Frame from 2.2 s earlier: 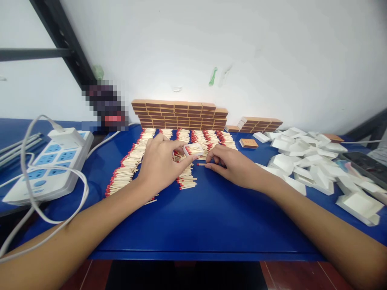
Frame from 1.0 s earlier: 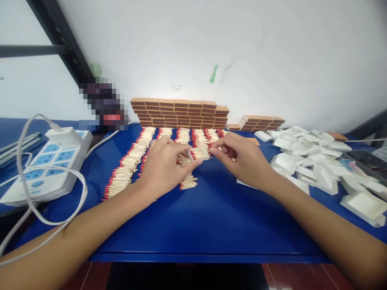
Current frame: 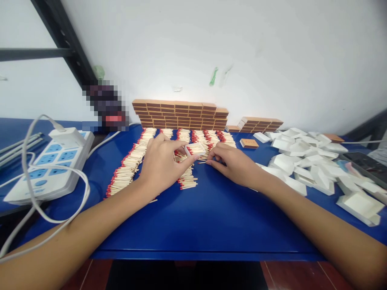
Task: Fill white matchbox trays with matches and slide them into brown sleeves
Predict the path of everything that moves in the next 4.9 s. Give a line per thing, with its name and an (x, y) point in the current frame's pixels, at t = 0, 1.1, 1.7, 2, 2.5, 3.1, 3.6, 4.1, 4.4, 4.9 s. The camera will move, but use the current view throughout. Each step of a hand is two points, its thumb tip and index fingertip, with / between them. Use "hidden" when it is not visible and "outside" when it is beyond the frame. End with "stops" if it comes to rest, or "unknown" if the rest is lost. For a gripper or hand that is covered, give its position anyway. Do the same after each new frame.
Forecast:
white matchbox tray: (196, 150) (196, 150) (200, 159) (200, 156) (195, 148) (200, 156) stops
brown matchbox sleeve: (249, 143) (249, 143) (249, 143) (249, 143) (249, 143) (249, 143) (249, 143) (250, 139) (226, 153) (225, 152)
left hand: (198, 156)/(190, 152) (198, 156)/(189, 154) (202, 168)/(196, 159) (202, 165)/(194, 158) (197, 155)/(188, 152) (201, 163)/(194, 155) (202, 163)/(194, 153) (200, 163)/(194, 152) (201, 162)/(195, 152) (202, 161)/(197, 149)
right hand: (209, 161)/(209, 163) (207, 161)/(209, 164) (209, 158)/(211, 159) (211, 154)/(211, 156) (210, 159)/(211, 160) (234, 142)/(238, 145) (243, 150)/(257, 152) (242, 145)/(246, 141) (220, 165)/(216, 154) (218, 163)/(214, 150)

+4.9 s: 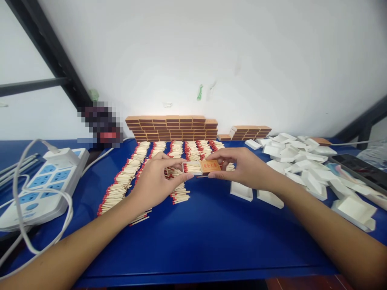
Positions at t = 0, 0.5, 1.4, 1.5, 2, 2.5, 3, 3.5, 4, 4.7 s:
white matchbox tray: (192, 168) (191, 166) (188, 187) (187, 186) hidden hidden hidden hidden hidden hidden
brown matchbox sleeve: (210, 167) (209, 165) (197, 184) (197, 183) (229, 130) (224, 133) stops
white matchbox tray: (262, 182) (262, 182) (262, 182) (262, 182) (262, 182) (262, 182) (262, 182) (262, 182) (240, 160) (205, 194)
left hand: (193, 174)/(188, 162) (194, 174)/(188, 161) (202, 208)/(187, 182) (203, 207)/(186, 181) (193, 178)/(190, 169) (193, 179)/(191, 173) (192, 177)/(191, 173) (188, 174)/(188, 173) (190, 176)/(188, 174) (203, 209)/(196, 193)
right hand: (208, 175)/(205, 162) (207, 175)/(205, 161) (198, 196)/(186, 175) (196, 198)/(185, 176) (228, 135)/(226, 128) (228, 135)/(223, 134) (232, 141)/(234, 142) (265, 187)/(256, 170) (237, 156)/(238, 158) (207, 176)/(210, 179)

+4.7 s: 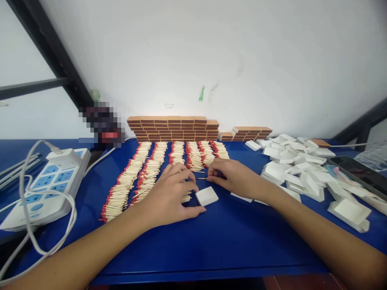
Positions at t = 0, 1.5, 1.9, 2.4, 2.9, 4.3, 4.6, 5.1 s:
white matchbox tray: (207, 196) (202, 188) stops
red-tipped match: hidden (213, 169) (212, 169) (216, 177) (214, 176) hidden hidden hidden
left hand: (205, 210)/(198, 194) (199, 196)/(193, 187) stops
right hand: (208, 177)/(211, 180) (218, 166)/(218, 170) (217, 167)/(220, 171) (220, 175)/(224, 177) (219, 175)/(224, 178) (211, 181)/(211, 183) (220, 166)/(221, 167) (216, 171)/(219, 175)

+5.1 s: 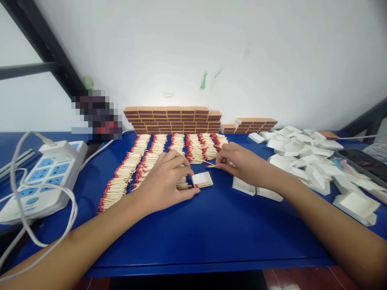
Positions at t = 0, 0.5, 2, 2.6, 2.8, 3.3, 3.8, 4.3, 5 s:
right hand: (217, 164)/(220, 168) (216, 164)/(220, 168) (216, 156)/(219, 164) (214, 162)/(214, 166) (213, 163)/(216, 167) (209, 171)/(211, 173) (233, 169)/(235, 165) (233, 170)/(240, 167) (234, 165)/(240, 165)

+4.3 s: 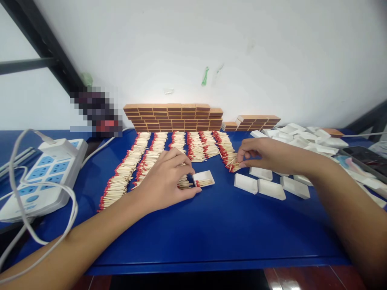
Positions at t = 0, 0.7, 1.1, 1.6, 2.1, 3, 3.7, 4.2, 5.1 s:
red-tipped match: hidden hidden (241, 171) (241, 171) (241, 171) (238, 171) (225, 171) hidden hidden
right hand: (235, 168)/(242, 165) (236, 164)/(242, 163) (235, 166)/(240, 165) (208, 178)/(210, 179) (243, 172)/(246, 170) (238, 170)/(238, 171) (227, 172)/(233, 173) (231, 163)/(234, 164) (236, 171)/(244, 170)

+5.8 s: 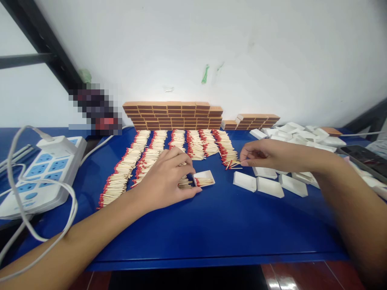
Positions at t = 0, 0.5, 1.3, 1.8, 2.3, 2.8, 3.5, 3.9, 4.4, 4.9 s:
red-tipped match: hidden hidden hidden (238, 168) (236, 168) (223, 168) hidden hidden hidden hidden
right hand: (240, 167)/(245, 168) (225, 178)/(229, 179) (224, 174)/(231, 177) (234, 153)/(240, 156) (236, 170)/(242, 169) (227, 169)/(234, 171) (230, 165)/(231, 164) (235, 161)/(241, 159) (212, 174)/(214, 177) (237, 161)/(241, 159)

